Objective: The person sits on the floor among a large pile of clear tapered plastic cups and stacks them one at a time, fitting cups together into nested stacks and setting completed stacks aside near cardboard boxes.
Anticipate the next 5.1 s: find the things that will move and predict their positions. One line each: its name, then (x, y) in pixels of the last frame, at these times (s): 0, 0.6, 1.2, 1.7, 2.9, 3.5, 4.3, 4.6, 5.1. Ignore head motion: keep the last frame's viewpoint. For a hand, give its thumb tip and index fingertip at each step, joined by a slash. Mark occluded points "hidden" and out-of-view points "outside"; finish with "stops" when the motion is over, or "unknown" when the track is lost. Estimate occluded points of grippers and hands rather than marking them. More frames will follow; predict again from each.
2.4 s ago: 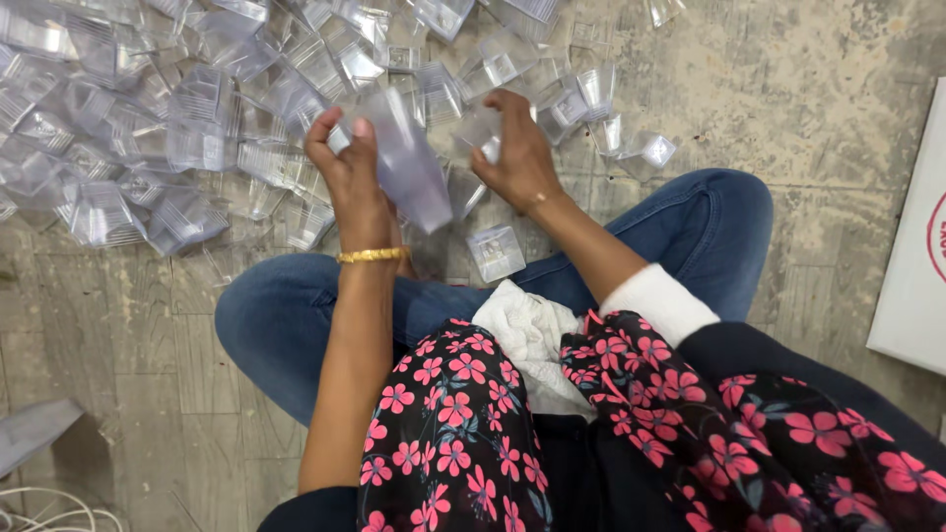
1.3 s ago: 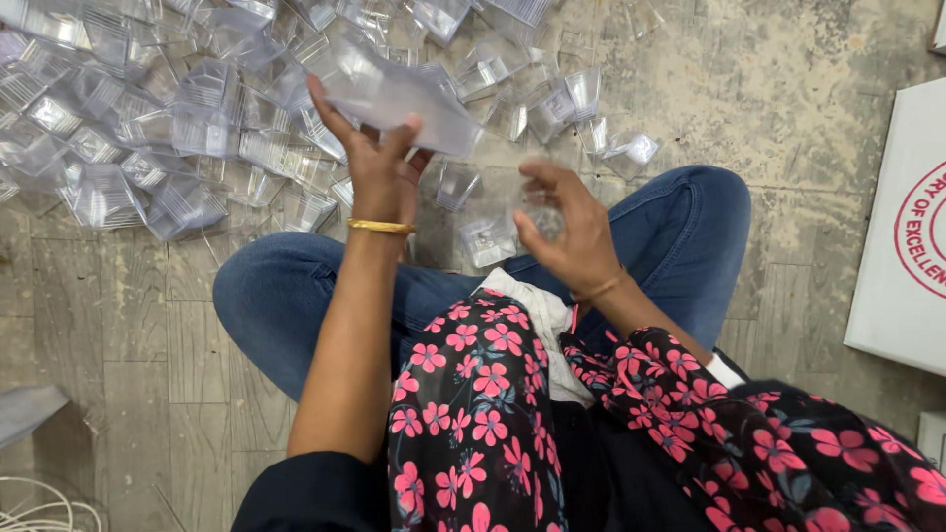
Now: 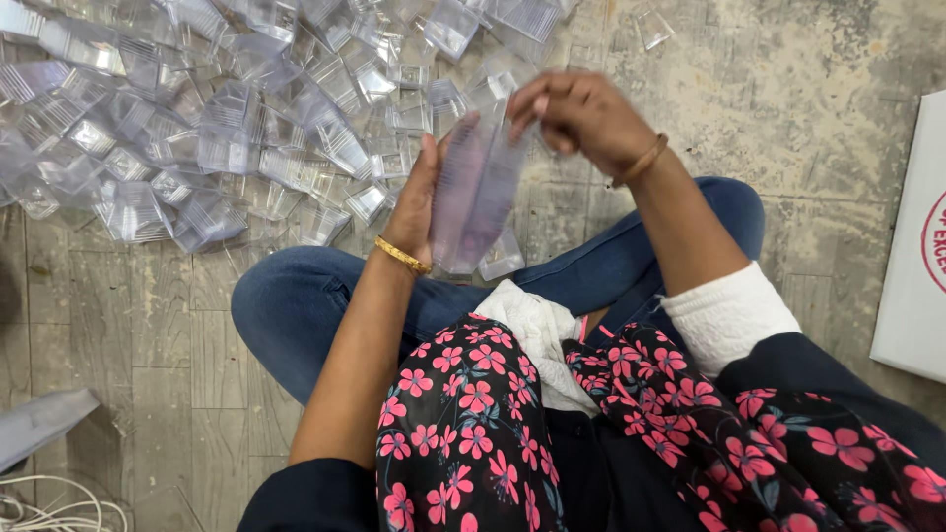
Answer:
stack of clear plastic cups: (476, 192) (505, 192) outside outside stops
stack of clear plastic cups: hidden hidden hidden hidden (503, 190) (508, 208) (492, 191) (474, 189) (482, 206)
left hand: (425, 135)/(481, 116) (447, 152)/(489, 134) (469, 171)/(489, 168) (458, 170)/(473, 164) (493, 167)/(489, 135) (517, 192)/(503, 171) (494, 171)/(495, 142) (472, 162)/(471, 138) (492, 177)/(499, 147)
right hand: (538, 107)/(517, 111) (504, 245)/(514, 175) (747, 3)/(760, 20) outside (518, 186)/(523, 152) (539, 219)/(526, 195) (556, 203)/(556, 189) (591, 179)/(594, 175) (537, 142)/(543, 132)

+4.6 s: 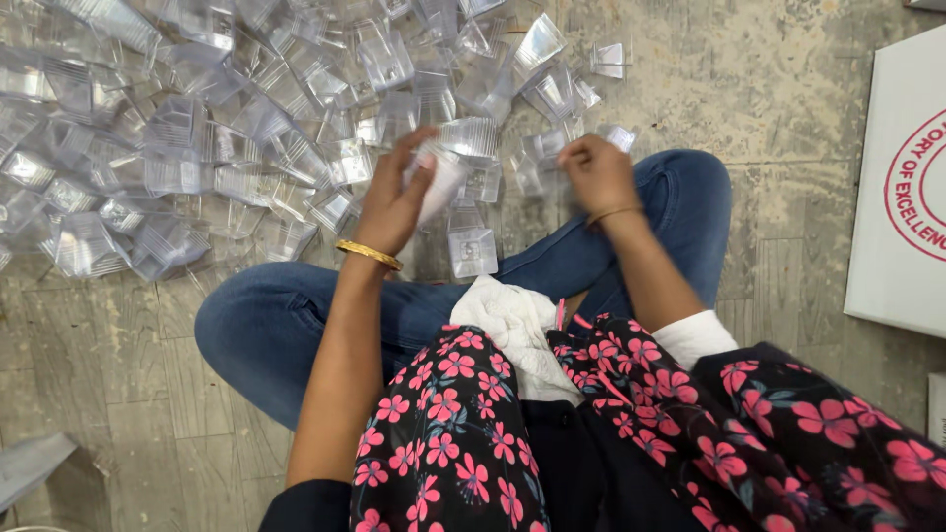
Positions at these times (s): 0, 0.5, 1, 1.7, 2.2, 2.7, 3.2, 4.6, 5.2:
stack of clear plastic cups: (436, 185) (447, 200) (453, 200) (445, 195) (441, 189) (447, 191) (450, 199) (426, 165) (414, 135)
left hand: (430, 158)/(428, 132) (453, 171)/(458, 139) (454, 173)/(451, 127) (445, 162)/(438, 130) (437, 159)/(428, 132) (438, 150)/(434, 127) (441, 148)/(448, 131) (386, 114)/(410, 88) (359, 112)/(341, 81)
right hand: (560, 160)/(563, 156) (501, 128)/(505, 117) (501, 164)/(501, 149) (578, 84)/(580, 62) (567, 36)/(562, 14) (585, 105)/(577, 83) (490, 120)/(488, 109) (481, 125)/(472, 84) (439, 210)/(451, 135)

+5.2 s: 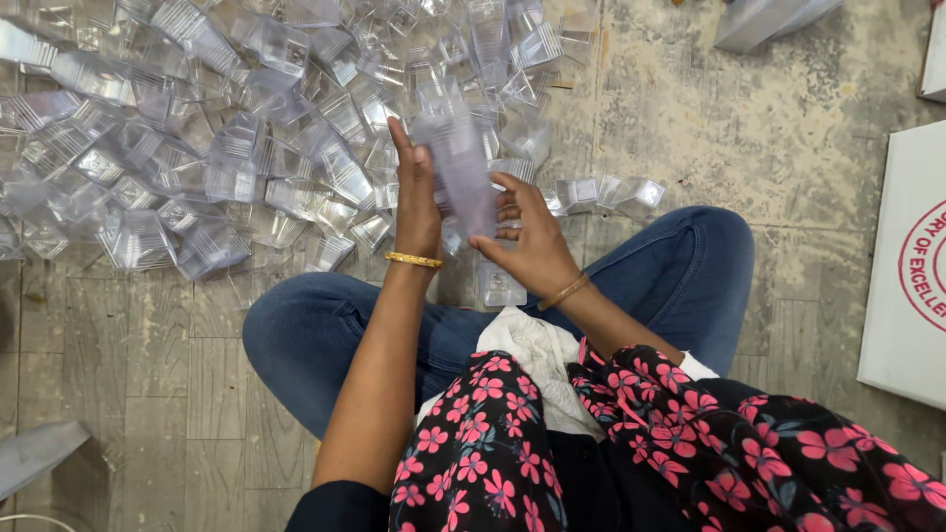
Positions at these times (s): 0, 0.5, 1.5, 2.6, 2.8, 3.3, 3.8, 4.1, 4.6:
stack of clear plastic cups: (461, 174) (459, 194) (463, 208) (704, 45) stops
stack of clear plastic cups: hidden hidden (526, 140) (521, 137) (535, 147) (493, 203) (563, 185) (579, 185) (460, 189)
left hand: (414, 149)/(396, 119) (413, 150)/(434, 121) (427, 160)/(462, 144) (411, 167)/(447, 168) (424, 165)/(458, 167) (486, 189)/(490, 158) (493, 249)/(501, 212) (498, 268)/(503, 236) (450, 181)/(455, 139)
right hand: (474, 245)/(493, 177) (507, 198)/(506, 161) (508, 218)/(463, 174) (511, 178)/(523, 150) (559, 140)/(553, 143) (516, 207)/(499, 206) (579, 208)/(584, 142) (594, 211)/(603, 143) (498, 218)/(481, 180)

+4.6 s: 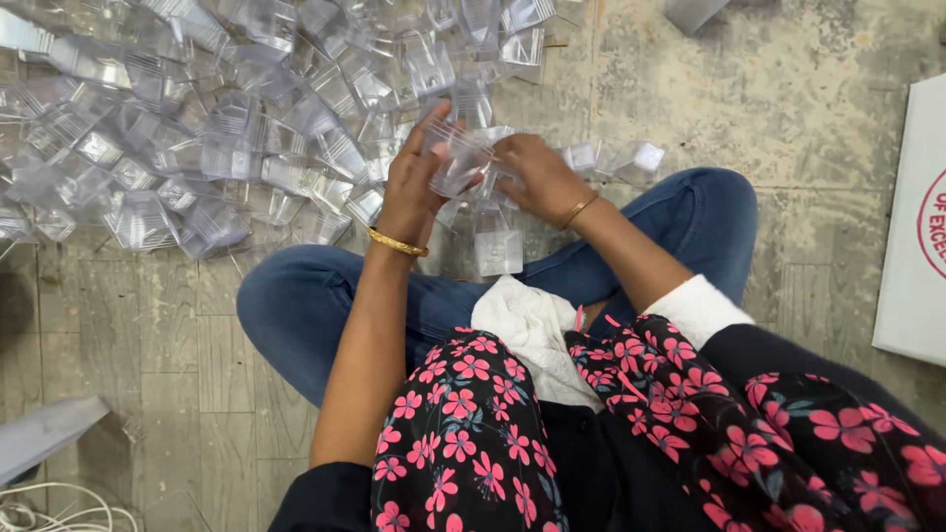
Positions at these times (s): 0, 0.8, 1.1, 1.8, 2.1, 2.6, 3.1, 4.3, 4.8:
stack of clear plastic cups: (454, 158) (423, 145) (433, 165) (452, 179) (453, 184) (482, 210) (465, 178) (467, 194) (477, 199)
short stack of clear plastic cups: (491, 143) (575, 80) (575, 80) (575, 80) (575, 80) (575, 80) (583, 94) (561, 185) (577, 177)
clear tapered plastic cup: hidden (515, 157) (537, 156) (532, 162) (540, 162) hidden hidden hidden hidden
left hand: (442, 148)/(447, 107) (386, 130)/(399, 106) (395, 125)/(429, 123) (437, 136)/(455, 143) (443, 140)/(458, 145) (488, 178)/(484, 148) (475, 167)/(464, 149) (473, 168)/(476, 164) (497, 188)/(501, 158)
right hand: (497, 190)/(478, 151) (509, 189)/(495, 130) (530, 189)/(526, 124) (537, 188)/(541, 139) (549, 185)/(546, 135) (518, 221)/(497, 157) (579, 119)/(584, 70) (564, 183)/(565, 153) (594, 156)/(583, 160)

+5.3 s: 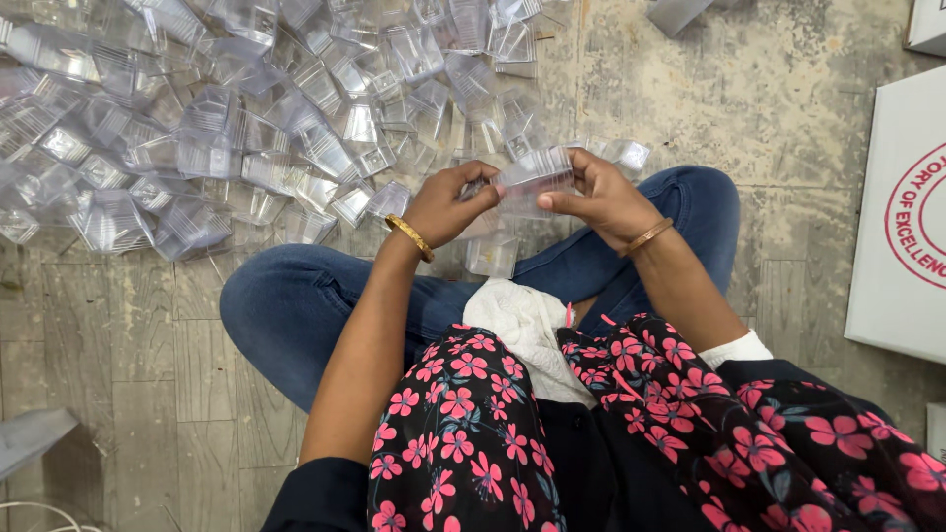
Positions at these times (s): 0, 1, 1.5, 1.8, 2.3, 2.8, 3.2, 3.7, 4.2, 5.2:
stack of clear plastic cups: (473, 207) (451, 203) (472, 214) (472, 213) (473, 212) (487, 210) (477, 226) (449, 212) (455, 202) (468, 198)
short stack of clear plastic cups: (538, 182) (556, 188) (540, 184) (536, 183) (543, 177) (545, 177) (546, 200) (556, 190) (549, 181) hidden
left hand: (500, 193)/(498, 187) (469, 166)/(468, 170) (501, 191)/(495, 194) (499, 189)/(489, 197) (497, 193)/(495, 188) (513, 203)/(494, 185) (504, 220)/(494, 193) (468, 176)/(462, 190) (478, 173)/(464, 180) (465, 163)/(471, 158)
right hand: (544, 200)/(538, 163) (565, 190)/(562, 176) (566, 175)/(547, 173) (560, 185)/(546, 167) (560, 188)/(558, 139) (557, 193)/(559, 140) (553, 220)/(557, 160) (566, 206)/(571, 157) (559, 183)/(555, 166) (505, 151)/(501, 123)

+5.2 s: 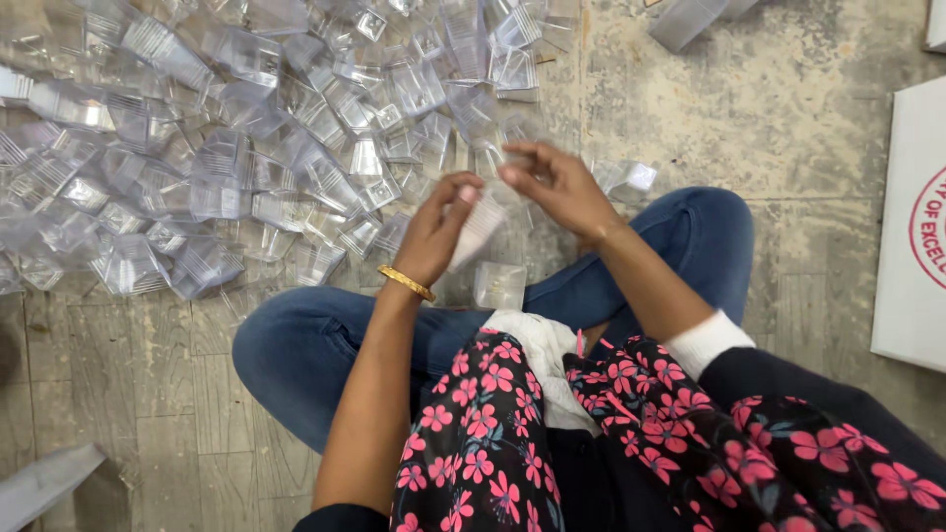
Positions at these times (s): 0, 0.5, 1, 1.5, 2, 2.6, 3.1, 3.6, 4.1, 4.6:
stack of clear plastic cups: (473, 229) (456, 226) (485, 263) (465, 238) (465, 237) (463, 242) (463, 239) (470, 243) (456, 239) (651, 76)
few nested clear plastic cups: hidden hidden (524, 141) (541, 164) (527, 146) hidden hidden hidden hidden hidden
left hand: (468, 196)/(475, 189) (443, 181)/(443, 190) (485, 211)/(465, 173) (453, 189)/(462, 183) (466, 201)/(454, 186) (452, 184)/(461, 177) (440, 175)/(461, 168) (450, 179)/(464, 159) (416, 173)/(463, 178) (429, 184)/(452, 183)
right hand: (508, 180)/(504, 151) (507, 109)/(508, 104) (491, 208)/(480, 201) (564, 154)/(568, 146) (545, 130)/(539, 117) (523, 96)/(544, 75) (504, 177)/(497, 164) (509, 170)/(503, 170) (510, 234)/(458, 193) (633, 82)/(666, 74)

